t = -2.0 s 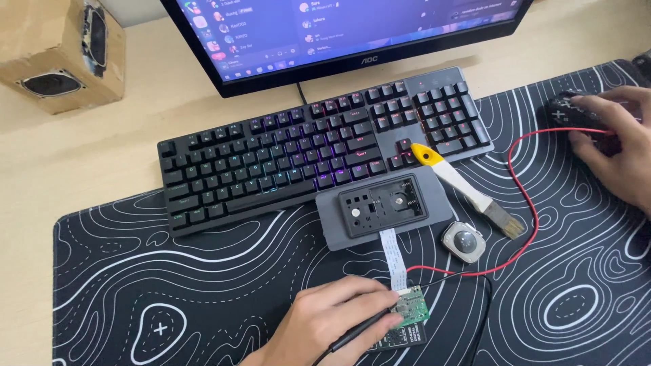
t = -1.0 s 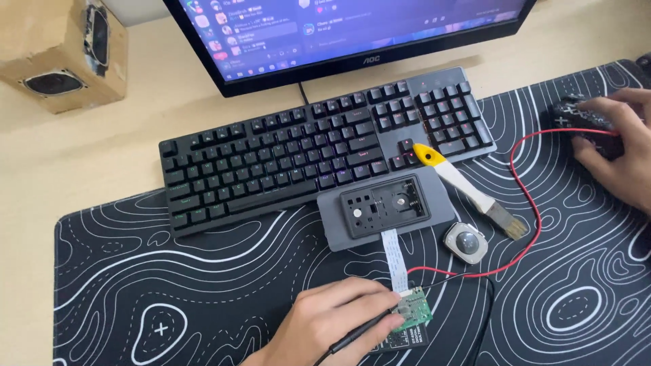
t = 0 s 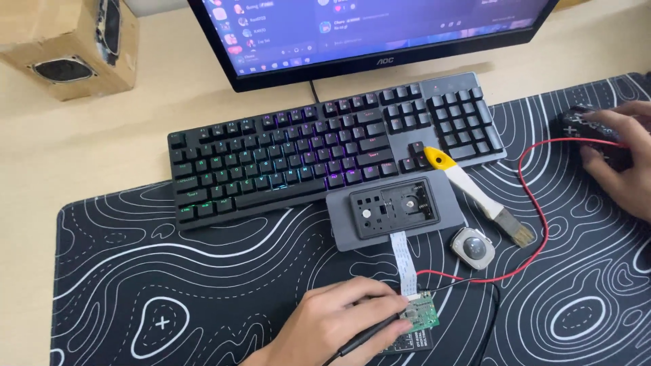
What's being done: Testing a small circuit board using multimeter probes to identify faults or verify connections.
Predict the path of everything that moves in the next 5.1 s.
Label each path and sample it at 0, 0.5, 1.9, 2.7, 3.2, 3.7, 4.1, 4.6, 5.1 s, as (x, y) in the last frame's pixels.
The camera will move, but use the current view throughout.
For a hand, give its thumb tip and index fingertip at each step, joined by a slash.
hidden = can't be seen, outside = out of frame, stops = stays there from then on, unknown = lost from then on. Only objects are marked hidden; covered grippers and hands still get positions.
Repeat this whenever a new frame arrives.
right hand: (586, 149)/(591, 116) (590, 148)/(605, 107) (596, 159)/(595, 121) (597, 158)/(596, 120) (595, 157)/(596, 119) (595, 158)/(596, 120) (594, 160)/(596, 119) (594, 152)/(598, 114) (594, 139)/(617, 105)

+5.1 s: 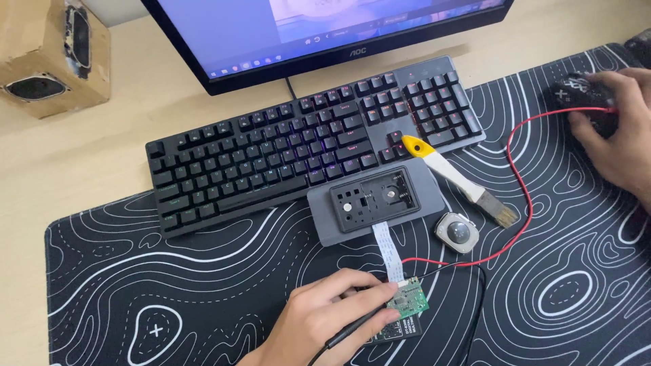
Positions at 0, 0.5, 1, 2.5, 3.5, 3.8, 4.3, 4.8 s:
black multimeter probe: (351, 328) (349, 327) (349, 328) (348, 328) (348, 327) (350, 319) (349, 318) (351, 313)
red multimeter probe: hidden hidden hidden hidden (580, 266) (477, 297) (466, 308) (464, 308)
small green circuit board: (409, 299) (408, 298) (408, 298) (408, 298) (405, 299) (405, 288) stops
left hand: (393, 313)/(399, 287) (394, 312)/(398, 288) (392, 312)/(396, 290) (391, 312)/(397, 289) (389, 309)/(395, 288) (389, 299)/(395, 276) stops
right hand: (575, 114)/(594, 78) (576, 113)/(592, 77) (576, 115)/(593, 78) (576, 111)/(600, 74) (608, 202)/(539, 258) (468, 324)/(439, 306) (448, 315)/(425, 304) (446, 314)/(423, 303)

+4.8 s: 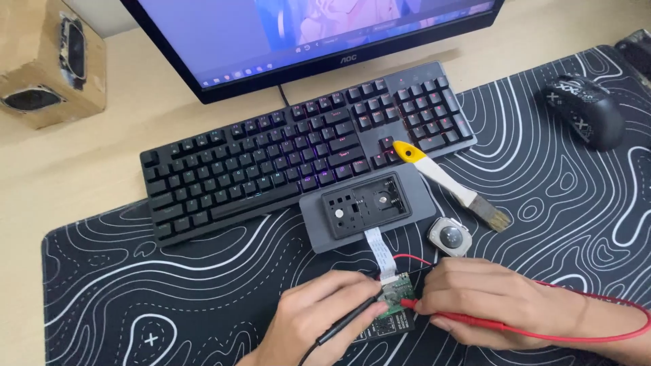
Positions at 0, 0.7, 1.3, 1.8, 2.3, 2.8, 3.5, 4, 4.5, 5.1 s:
red multimeter probe: (456, 316) (456, 310) (454, 314) (452, 314) (453, 314) (456, 304) (456, 298) (455, 296) stops
right hand: (438, 323)/(416, 311) (438, 318)/(417, 306) (436, 319)/(415, 304) (434, 317)/(418, 306) (432, 316)/(415, 301) (436, 306)/(422, 290) (437, 302)/(420, 286) (439, 300)/(419, 285) (435, 297)/(417, 283) (434, 295)/(416, 282)

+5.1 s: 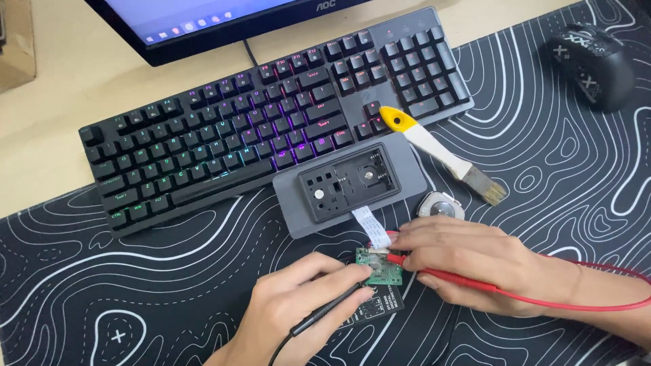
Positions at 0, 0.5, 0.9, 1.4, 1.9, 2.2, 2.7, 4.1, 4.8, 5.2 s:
red multimeter probe: (445, 276) (444, 275) (444, 275) (440, 266) (396, 271) (397, 271) (389, 267) (445, 269) (436, 270) (442, 264)
right hand: (423, 279)/(404, 265) (424, 280)/(405, 265) (424, 279)/(405, 266) (421, 277)/(402, 262) (421, 289)/(399, 275) (422, 293)/(402, 277) (429, 289)/(396, 277) (427, 276)/(408, 261) (410, 275)/(395, 265) (416, 270)/(402, 261)

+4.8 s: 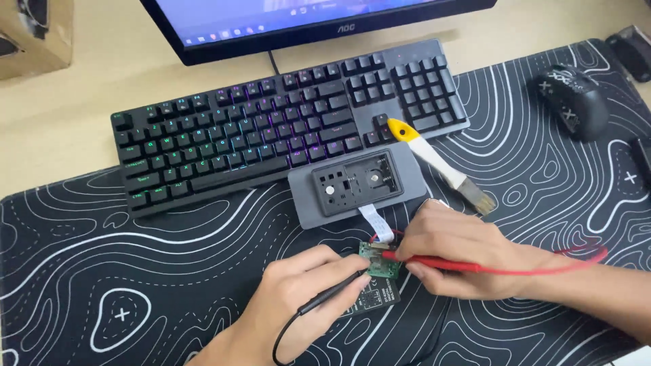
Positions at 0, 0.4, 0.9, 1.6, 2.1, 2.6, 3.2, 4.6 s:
red multimeter probe: (432, 262) (438, 259) (431, 260) (434, 266) (436, 265) (434, 265) (441, 262) (446, 270)

